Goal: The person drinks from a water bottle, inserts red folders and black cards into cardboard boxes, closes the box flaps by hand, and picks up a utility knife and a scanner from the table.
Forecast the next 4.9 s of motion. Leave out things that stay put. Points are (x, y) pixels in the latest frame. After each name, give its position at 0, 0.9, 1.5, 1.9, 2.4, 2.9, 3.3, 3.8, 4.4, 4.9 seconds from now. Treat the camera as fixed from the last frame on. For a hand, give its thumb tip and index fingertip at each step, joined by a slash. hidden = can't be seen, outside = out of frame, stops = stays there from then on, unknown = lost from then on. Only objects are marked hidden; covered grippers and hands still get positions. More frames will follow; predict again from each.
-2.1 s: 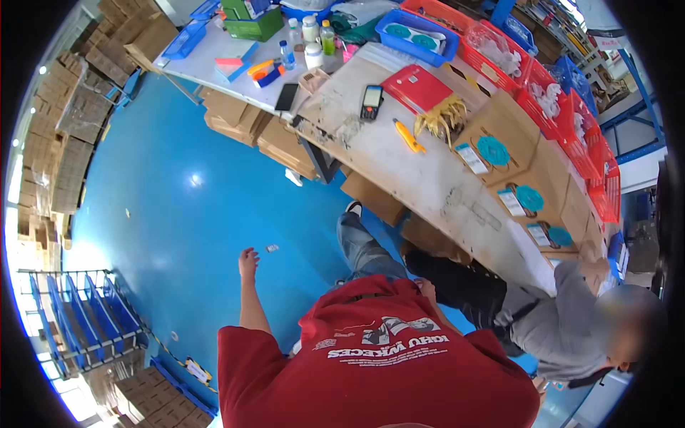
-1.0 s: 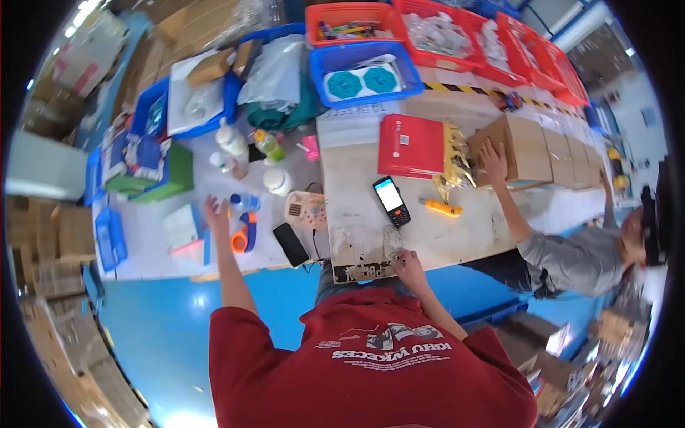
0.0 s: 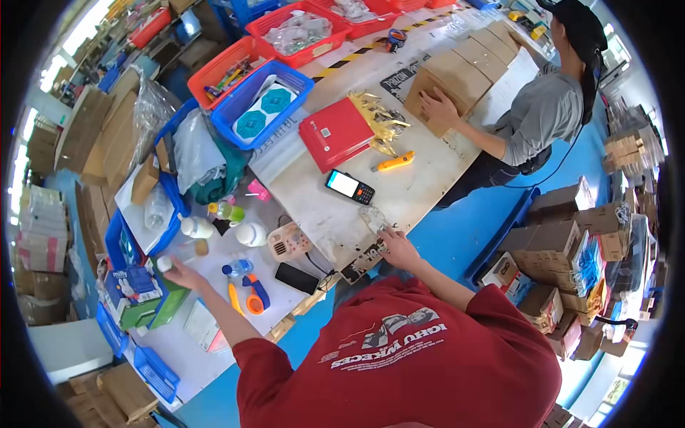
clear plastic drink bottle: (183, 255) (354, 260) (380, 275) (388, 260) (473, 228) (609, 166) hidden hidden hidden (390, 243)
left hand: (174, 257)/(168, 258) (371, 268)/(363, 250) (389, 281)/(396, 258) (400, 287)/(411, 264) (515, 234)/(513, 213) unknown
right hand: (383, 253)/(379, 231) (359, 246)/(372, 235) (429, 262)/(419, 263) (409, 188)/(401, 161) (397, 219)/(393, 215) (397, 205)/(392, 199) (404, 219)/(396, 217) (384, 226)/(381, 227) (390, 208)/(386, 200) (453, 222)/(453, 198)

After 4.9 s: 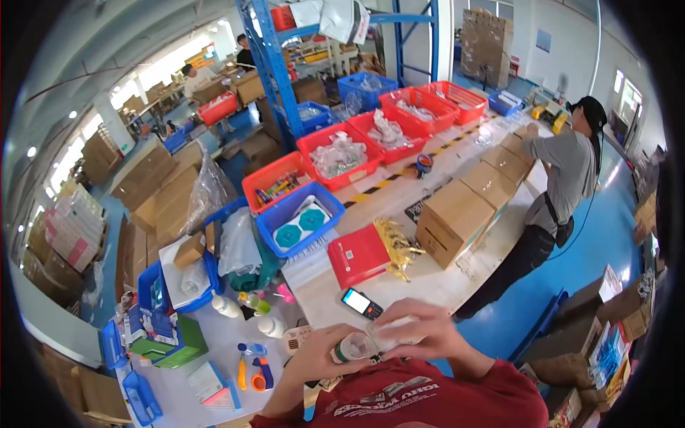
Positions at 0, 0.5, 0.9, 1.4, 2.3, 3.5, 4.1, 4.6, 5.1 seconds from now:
clear plastic drink bottle: (351, 349) (328, 390) (331, 398) (337, 387) (324, 390) (339, 365) (341, 366) (340, 364) (347, 328)
left hand: (362, 366)/(364, 343) (332, 399)/(339, 390) (339, 399)/(344, 396) (333, 393)/(345, 377) (336, 383)/(333, 362) (345, 373)/(342, 359) (347, 373)/(342, 361) (347, 373)/(335, 364) (275, 348)/(268, 336)
right hand: (388, 341)/(382, 325) (351, 378)/(328, 377) (363, 394)/(350, 402) (368, 375)/(365, 368) (348, 373)/(352, 358) (337, 356)/(359, 357) (338, 358)/(360, 359) (336, 362)/(363, 359) (357, 315)/(362, 333)

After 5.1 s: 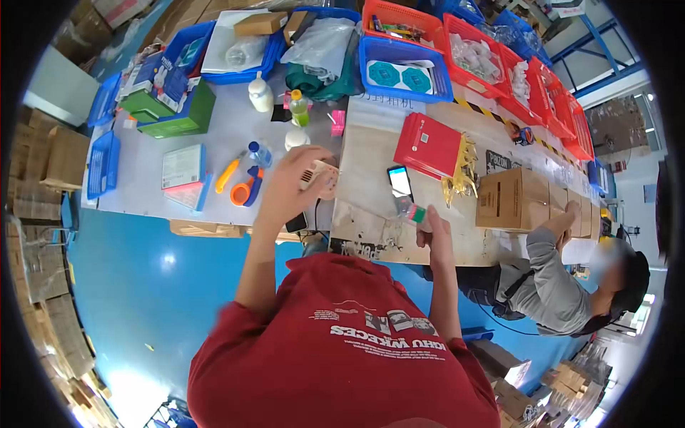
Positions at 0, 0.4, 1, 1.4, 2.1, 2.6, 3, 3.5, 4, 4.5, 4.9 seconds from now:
clear plastic drink bottle: (408, 212) (430, 126) (516, 44) (483, 59) (374, 208) (379, 213) (364, 221) (369, 236) (529, 98) hidden hidden
white bottle cap: (427, 218) (443, 191) (506, 138) (481, 144) hidden hidden hidden hidden hidden hidden hidden
left hand: (326, 180)/(330, 160) (319, 183)/(322, 169) (347, 202)/(350, 191) (352, 203)/(353, 194) (353, 233)/(357, 222) (355, 231)/(359, 214) (345, 234)/(347, 222) (343, 233)/(354, 222) (340, 233)/(353, 223) (339, 231)/(350, 223) (335, 246)/(344, 237)
right hand: (429, 209)/(416, 229) (462, 176)/(436, 194) (524, 119)/(500, 146) (498, 128)/(470, 155) (389, 229)/(404, 239) (378, 244)/(394, 250) (375, 251)/(386, 261) (384, 234)/(376, 245) (522, 132)/(513, 127) (432, 234)/(439, 227) (409, 207)/(430, 200)

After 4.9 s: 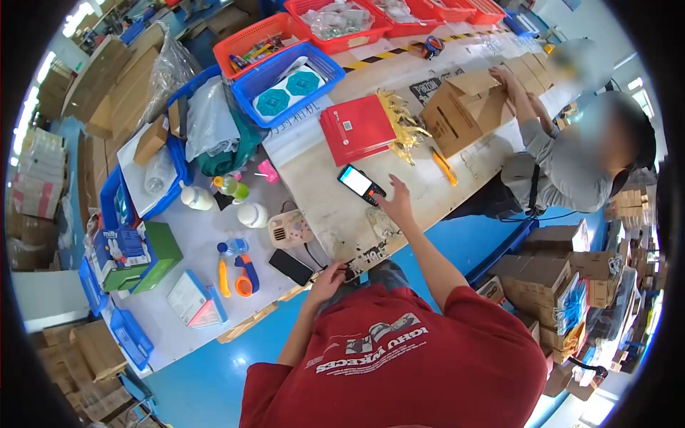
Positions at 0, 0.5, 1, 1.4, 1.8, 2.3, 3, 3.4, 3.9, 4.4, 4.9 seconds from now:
black handheld scanner: (362, 185) (359, 204) (361, 209) (362, 203) stops
red folder bundle with yellow ribbons: (359, 128) (359, 128) (359, 128) (359, 128) (359, 128) (355, 130) (357, 130) (358, 131) (348, 134) (359, 128) (528, 81)
left hand: (342, 275)/(344, 262) (332, 280)/(332, 269) (333, 247)/(335, 240) (391, 185)/(386, 176) (366, 134)/(334, 135) (355, 147)/(324, 150) (359, 149)/(335, 148) (353, 151)/(333, 155) (351, 153)/(332, 165) (353, 142)/(347, 147) (500, 138)/(492, 132)
right hand: (377, 197)/(390, 176) (359, 222)/(372, 198) (375, 225)/(376, 208) (439, 219)/(432, 209) (495, 191)/(490, 183) (462, 196)/(457, 189) (448, 206)/(443, 200) (448, 214)/(441, 209) (470, 185)/(462, 178) (513, 165)/(506, 161) (563, 86)/(561, 71)

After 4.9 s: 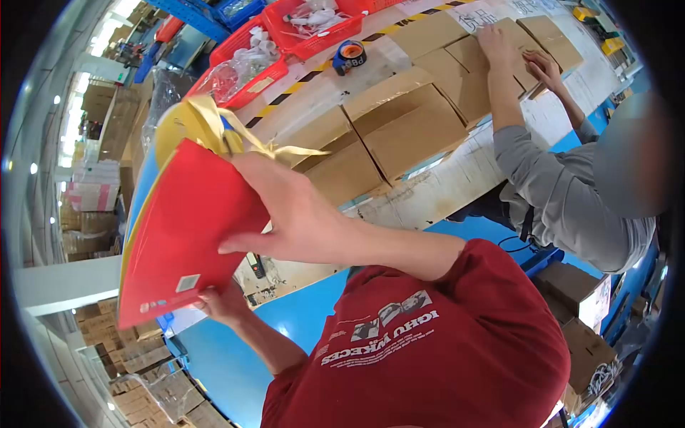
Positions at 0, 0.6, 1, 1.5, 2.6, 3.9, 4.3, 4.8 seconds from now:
red folder bundle with yellow ribbons: (193, 225) (252, 105) (276, 110) (280, 122) (308, 124) (298, 139) stops
left hand: (198, 279)/(193, 272) (310, 145)/(295, 129) (316, 145)/(298, 127) (309, 144)/(298, 134) (297, 143)/(278, 125) (266, 155)/(269, 157) (267, 168)/(271, 167) (256, 200)/(239, 209)
right hand: (243, 214)/(228, 179) (291, 93)/(263, 76) (287, 99)/(271, 102) (280, 129)/(278, 125) (300, 141)/(294, 132) (348, 102)/(355, 100) (302, 137)/(304, 133) (315, 153)/(311, 148)

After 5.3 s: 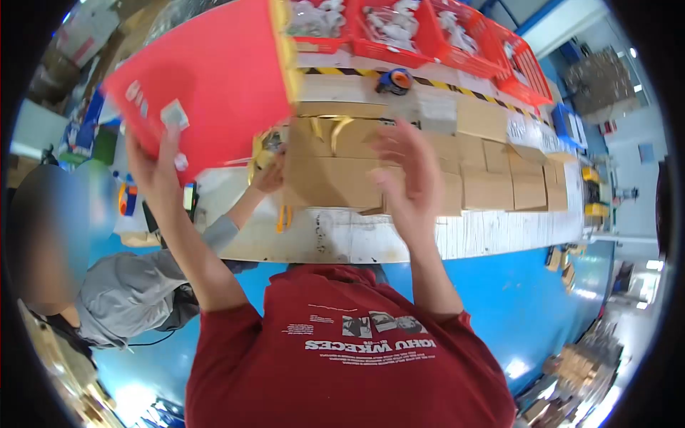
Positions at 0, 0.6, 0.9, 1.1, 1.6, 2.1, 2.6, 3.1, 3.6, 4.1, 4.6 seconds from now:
red folder bundle with yellow ribbons: (203, 86) (462, 118) (412, 106) (422, 114) (415, 125) stops
red folder bundle with yellow ribbons: hidden (236, 143) (236, 143) (236, 143) (236, 143) (242, 152) (242, 148) (208, 116) (402, 274) (570, 129) (515, 129)
stack of red folders with yellow ribbons: hidden hidden hidden hidden hidden hidden hidden (191, 79) (269, 284) (430, 236) (498, 246)
cardboard box with teal label: (428, 171) (409, 169) (410, 168) (412, 168) (417, 163) (422, 168) (427, 164) (418, 163) (431, 168) stops
left hand: (179, 131)/(158, 119) (423, 163)/(422, 146) (430, 160)/(432, 145) (421, 165)/(426, 153) (220, 153)/(210, 146) (234, 156)/(210, 146) (229, 152)/(217, 147) (204, 129)/(195, 128) (349, 317)/(327, 310) (407, 274)/(403, 261) (482, 261)/(479, 259)
right hand: (372, 174)/(394, 131) (501, 156)/(493, 142) (436, 121)/(431, 114) (435, 131)/(437, 117) (418, 139)/(419, 124) (429, 134)/(423, 120) (429, 134)/(422, 118) (434, 133)/(431, 120) (422, 251)/(433, 214) (582, 158)/(583, 151) (531, 129)/(524, 123)

